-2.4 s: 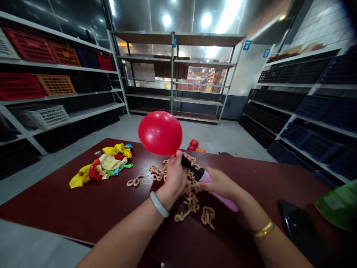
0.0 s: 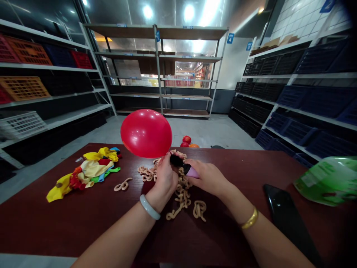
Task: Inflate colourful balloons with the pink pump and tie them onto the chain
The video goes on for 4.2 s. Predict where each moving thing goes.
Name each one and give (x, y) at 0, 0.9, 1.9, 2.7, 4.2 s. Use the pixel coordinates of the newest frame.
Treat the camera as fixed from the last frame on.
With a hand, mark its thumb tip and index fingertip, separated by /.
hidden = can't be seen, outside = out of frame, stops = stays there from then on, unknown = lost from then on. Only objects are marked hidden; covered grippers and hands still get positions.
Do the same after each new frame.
red balloon: (146, 133) (119, 129) (129, 116) (138, 126) (178, 125)
pink hand pump: (195, 174) (218, 166) (225, 175) stops
tan curly chain link: hidden hidden hidden (170, 141) (168, 153)
left hand: (172, 151)/(173, 154) (147, 145)/(146, 148) (151, 143)/(149, 145) (156, 142)/(156, 147) (175, 158)/(169, 161)
right hand: (187, 178)/(184, 163) (210, 164)/(212, 157) (168, 166)/(166, 168) (169, 142)/(170, 144) (170, 151)/(167, 159)

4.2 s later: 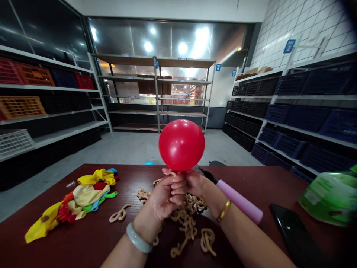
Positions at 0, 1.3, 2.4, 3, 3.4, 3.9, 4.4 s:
red balloon: (182, 145) (165, 142) (162, 141) (165, 138) (165, 137) (161, 137) (151, 137)
left hand: (181, 179)/(174, 183) (174, 168)/(177, 169) (171, 170)/(177, 171) (174, 170)/(176, 175) (171, 166)/(173, 169) (175, 168)/(179, 169) (172, 168)/(172, 174)
right hand: (174, 171)/(171, 181) (174, 170)/(171, 170) (173, 168)/(172, 167) (178, 167)/(177, 170) (174, 167)/(171, 168) (176, 167)/(174, 167) (173, 167)/(173, 170)

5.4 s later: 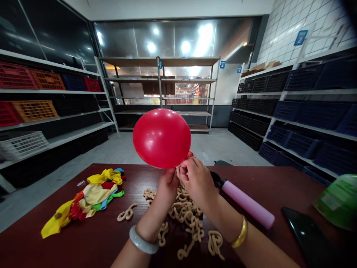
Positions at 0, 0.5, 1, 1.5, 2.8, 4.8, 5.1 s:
red balloon: (162, 138) (162, 137) (171, 138) (165, 139) (167, 136) (179, 141) (185, 129)
tan curly chain link: (178, 172) (175, 174) (178, 173) (178, 170) (177, 170) (186, 157) (181, 145)
left hand: (181, 170)/(185, 170) (179, 169)/(183, 169) (180, 171)/(184, 174) (181, 171)/(185, 172) (178, 166)/(183, 168) (178, 169)/(180, 175) (175, 170)/(176, 174)
right hand: (183, 168)/(181, 170) (181, 167)/(178, 170) (181, 170)/(180, 170) (183, 168)/(182, 169) (178, 164)/(178, 166) (187, 150)/(189, 153) (184, 139)/(187, 141)

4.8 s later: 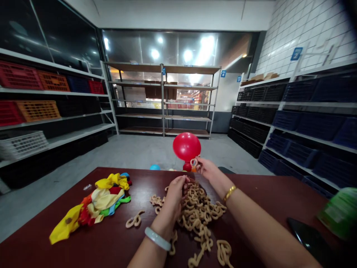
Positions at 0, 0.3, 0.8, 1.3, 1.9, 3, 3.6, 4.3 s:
red balloon: (187, 147) (193, 136) hidden hidden hidden hidden hidden hidden
tan curly chain link: (194, 163) (188, 150) hidden hidden hidden hidden hidden hidden
yellow balloon with brown spot: (118, 180) (118, 180) (118, 180) (134, 164) (157, 165) (142, 160) (140, 159) (161, 159)
blue uninflated balloon: (125, 176) (125, 176) (125, 176) (123, 166) (150, 164) (127, 180) (126, 191) (126, 191)
right hand: (195, 156)/(197, 159) (191, 145)/(194, 147) (118, 188)/(112, 183) (134, 152)/(129, 159) (155, 154)/(157, 156) (132, 148)/(131, 151) (138, 150)/(132, 149) (149, 153)/(153, 155)

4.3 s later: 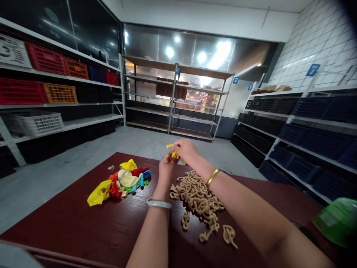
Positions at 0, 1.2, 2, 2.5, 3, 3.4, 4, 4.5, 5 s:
pink hand pump: (247, 204) (247, 204) (247, 204) (247, 204) (246, 205) (227, 194) (221, 198) (225, 197) (228, 200)
yellow balloon with brown spot: (176, 153) (198, 159) (212, 172) (204, 179) (181, 165) (177, 165) (185, 166) (190, 170) (193, 172)
small yellow uninflated balloon: (173, 156) (154, 176) stops
right hand: (172, 145)/(175, 147) (204, 146)/(204, 148) (228, 160)/(227, 162) (217, 181)/(212, 180) (239, 201)/(239, 189) (226, 194)/(227, 186) (222, 198)/(225, 192) (221, 199)/(222, 192) unknown

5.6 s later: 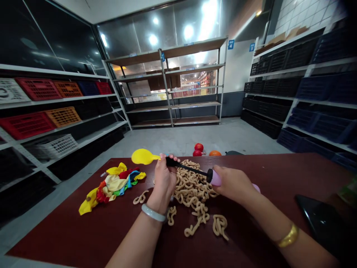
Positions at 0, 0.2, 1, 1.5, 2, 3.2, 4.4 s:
pink hand pump: (220, 179) (216, 182) (220, 181) (223, 182) (225, 185) (214, 188) (212, 190)
yellow balloon with brown spot: (143, 156) (153, 154) (137, 154) (162, 153) (161, 148) (155, 155) (150, 154)
left hand: (165, 153)/(167, 157) (181, 158)/(183, 162) (163, 153)/(165, 157) (191, 162)/(193, 161) (189, 159)/(190, 164) (184, 160)/(185, 168) (177, 158)/(178, 165)
right hand: (214, 184)/(216, 177) (210, 187)/(212, 179) (216, 187)/(217, 179) (207, 187)/(211, 179) (201, 193)/(203, 179) (203, 192)/(205, 182) (205, 193)/(206, 183)

